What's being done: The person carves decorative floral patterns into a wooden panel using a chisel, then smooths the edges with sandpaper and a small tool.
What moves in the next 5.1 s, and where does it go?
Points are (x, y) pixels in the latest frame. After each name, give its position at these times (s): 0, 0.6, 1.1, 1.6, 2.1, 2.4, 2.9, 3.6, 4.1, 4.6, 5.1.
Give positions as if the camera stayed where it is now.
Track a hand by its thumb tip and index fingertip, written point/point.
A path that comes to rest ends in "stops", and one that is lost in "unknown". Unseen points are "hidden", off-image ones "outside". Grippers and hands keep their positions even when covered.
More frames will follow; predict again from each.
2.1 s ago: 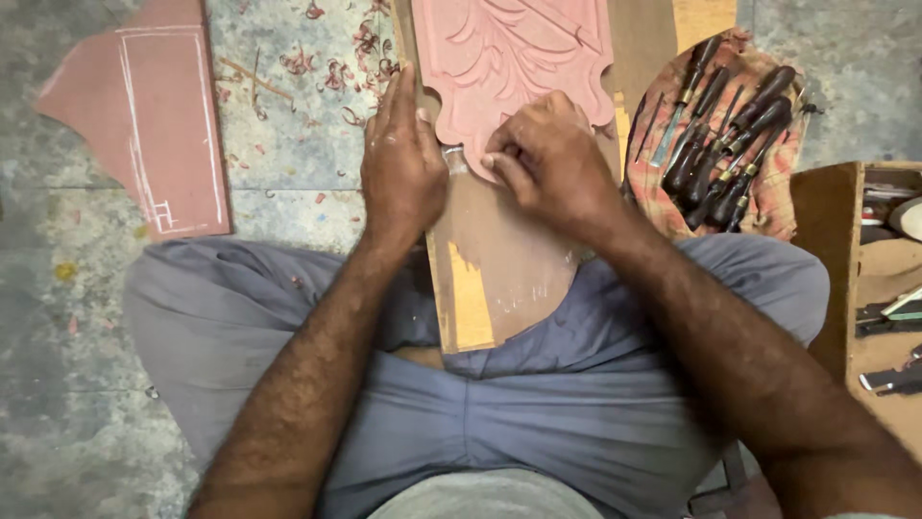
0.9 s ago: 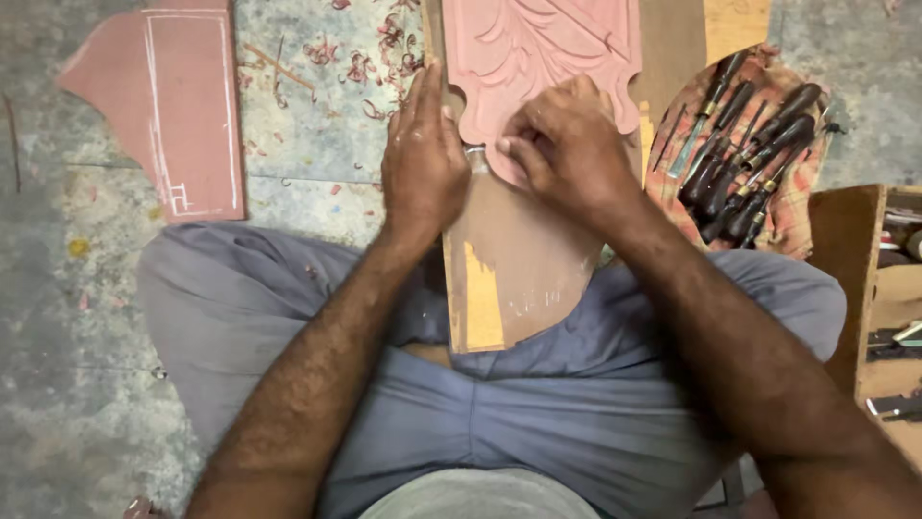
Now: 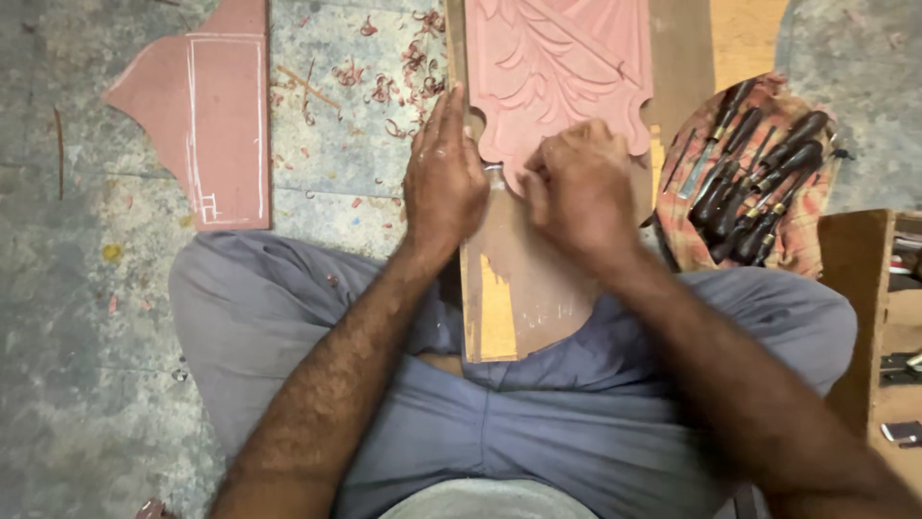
pink carved panel on brown backing board: (552, 112) (573, 118) (574, 111) (579, 128) (518, 110) (495, 90) (470, 62) (488, 110) (558, 159) (545, 148) (550, 140)
small piece of sandpaper: hidden (711, 111) (683, 118) (691, 120) (662, 126) (674, 51) hidden hidden (519, 110) (499, 107) (497, 100)
left hand: (466, 140)/(455, 84) (539, 194)/(533, 60) (564, 194)/(522, 51) (610, 342)/(599, 254) (434, 297)/(450, 246) (390, 273)/(349, 202) (329, 183)/(205, 110) (342, 56)/(326, 32) (442, 65)/(393, 53) (436, 55)/(395, 29) (437, 55)/(412, 31)
right hand: (527, 177)/(536, 171) (710, 112)/(714, 113) (688, 120)/(690, 121) (694, 119)/(698, 124) (666, 125)/(674, 120) (677, 49)/(689, 42) (677, 115)/(685, 109) (566, 313)/(570, 309) (519, 107)/(522, 102) (504, 106)/(511, 100) (500, 107)/(508, 101)

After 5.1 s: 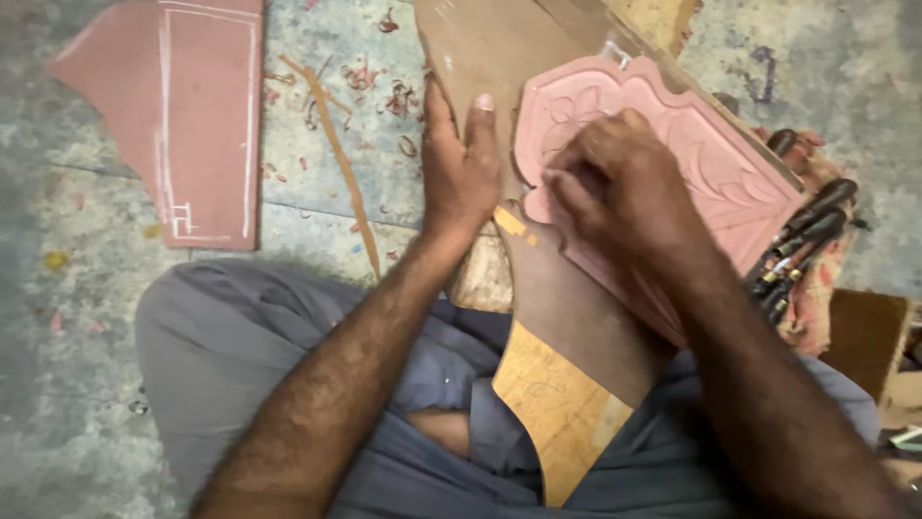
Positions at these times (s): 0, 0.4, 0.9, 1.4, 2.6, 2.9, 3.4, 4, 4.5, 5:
pink carved panel on brown backing board: (598, 216) (592, 213) (596, 200) (601, 210) (615, 207) (618, 204) (617, 211) (618, 206) (615, 219) (618, 206)
small piece of sandpaper: (552, 175) (552, 169) (524, 142) hidden hidden hidden hidden hidden hidden hidden
left hand: (481, 102)/(450, 62) (477, 100)/(433, 59) (473, 104)/(444, 66) (478, 99)/(437, 59) (474, 101)/(426, 53) (477, 106)/(440, 63) (475, 103)/(430, 55) (471, 105)/(432, 61) (474, 109)/(431, 59) (473, 100)/(429, 53)
right hand: (553, 181)/(564, 177) (556, 164)/(561, 162) (538, 153)/(550, 159) (544, 177)/(558, 178) (541, 103)/(548, 119) (553, 87)/(564, 98) (530, 152)/(541, 156) (540, 86)/(547, 98) (542, 140)/(555, 149) (534, 99)/(545, 113)

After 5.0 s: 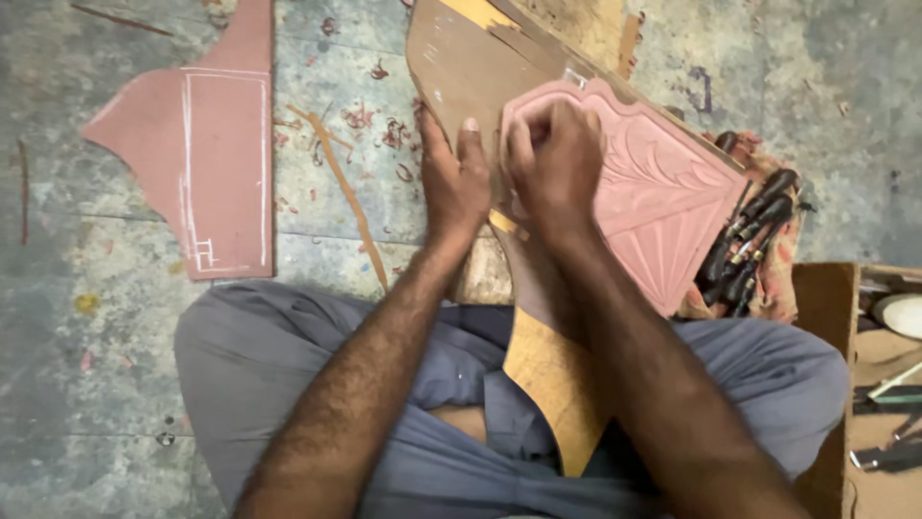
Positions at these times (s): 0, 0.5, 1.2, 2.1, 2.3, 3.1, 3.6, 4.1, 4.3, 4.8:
pink carved panel on brown backing board: (598, 199) (598, 201) (594, 200) (607, 210) (616, 212) (607, 212) (609, 203) (593, 192) (595, 194) (598, 178)
small piece of sandpaper: hidden hidden hidden hidden (682, 212) hidden hidden hidden (619, 148) (573, 130)
left hand: (468, 127)/(428, 94) (469, 129)/(428, 97) (466, 126)/(426, 92) (485, 150)/(448, 92) (523, 184)/(528, 142) (467, 151)/(451, 113) (488, 161)/(448, 124) (492, 150)/(453, 114) (489, 152)/(449, 119) (494, 142)/(455, 110)
right hand: (518, 120)/(528, 130) (524, 128)/(534, 139) (518, 142)/(532, 149) (658, 182)/(667, 187) (687, 210)/(692, 217) (572, 185)/(577, 182) (529, 137)/(543, 145) (585, 119)/(586, 120) (623, 143)/(629, 138) (578, 127)/(579, 126)

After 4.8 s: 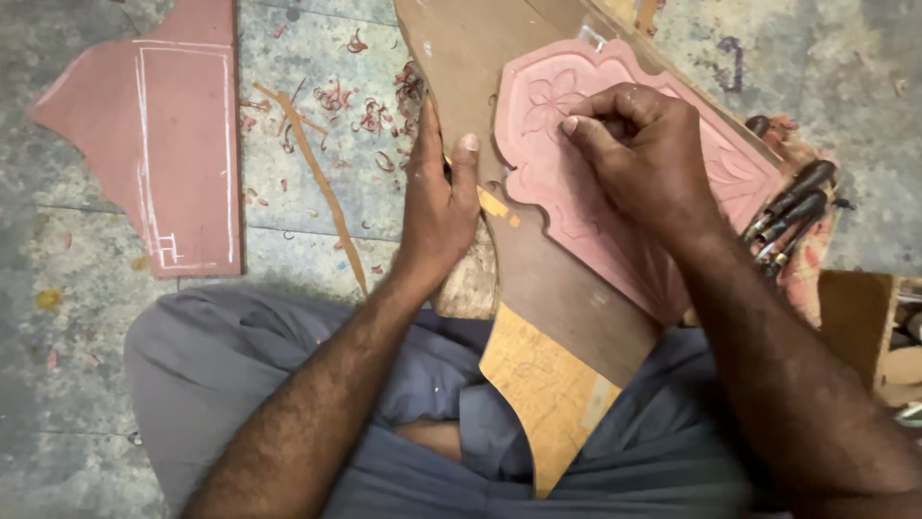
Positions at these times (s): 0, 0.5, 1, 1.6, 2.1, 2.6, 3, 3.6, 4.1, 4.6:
pink carved panel on brown backing board: (591, 187) (583, 174) (587, 175) (591, 177) (588, 175) (589, 175) (591, 175) (590, 170) stops
small piece of sandpaper: (566, 125) (551, 123) (548, 108) (554, 117) (556, 116) (558, 115) (583, 99) (620, 75) (575, 103) hidden
right hand: (571, 123)/(573, 121) (560, 125)/(568, 118) (551, 109)/(557, 106) (561, 122)/(573, 113) (562, 103)/(577, 105) (561, 112)/(570, 115) (558, 87)/(566, 86) (640, 77)/(631, 68) (583, 114)/(583, 101) (582, 106)/(582, 98)

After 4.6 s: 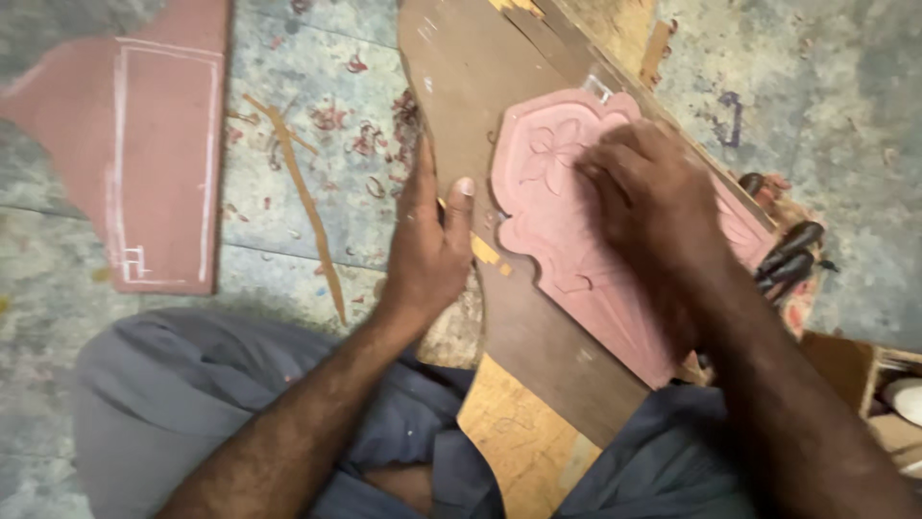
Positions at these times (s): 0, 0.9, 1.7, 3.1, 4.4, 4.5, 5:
pink carved panel on brown backing board: (588, 234) (582, 236) (578, 235) (573, 247) (574, 248) (575, 245) (573, 253)
left hand: (466, 185)/(426, 134) (460, 189)/(421, 132) (452, 188)/(412, 134) (452, 189)/(408, 138) (450, 188)/(404, 136) (447, 186)/(406, 138) (448, 194)/(407, 144)
right hand: (581, 170)/(582, 162) (571, 174)/(575, 168) (575, 166)/(582, 161) (560, 119)/(566, 125) (569, 130)/(573, 141) (565, 123)/(571, 135) (570, 134)/(571, 145)

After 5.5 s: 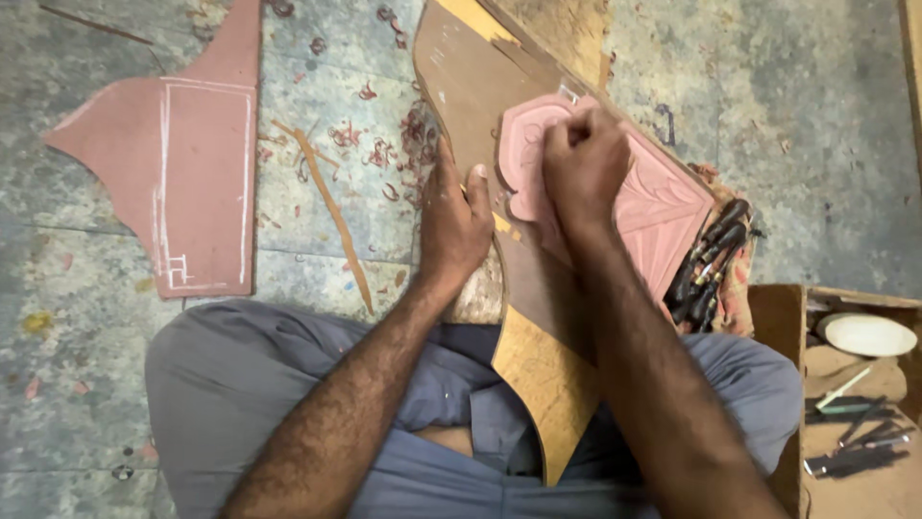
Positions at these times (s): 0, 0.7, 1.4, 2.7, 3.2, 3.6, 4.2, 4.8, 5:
right hand: (563, 123)/(568, 133) (550, 138)/(549, 144) (533, 157)/(541, 160) (529, 161)/(541, 161) (529, 148)/(541, 150) (523, 149)/(539, 151) (531, 140)/(531, 144) (541, 125)/(552, 123) (540, 125)/(552, 127)

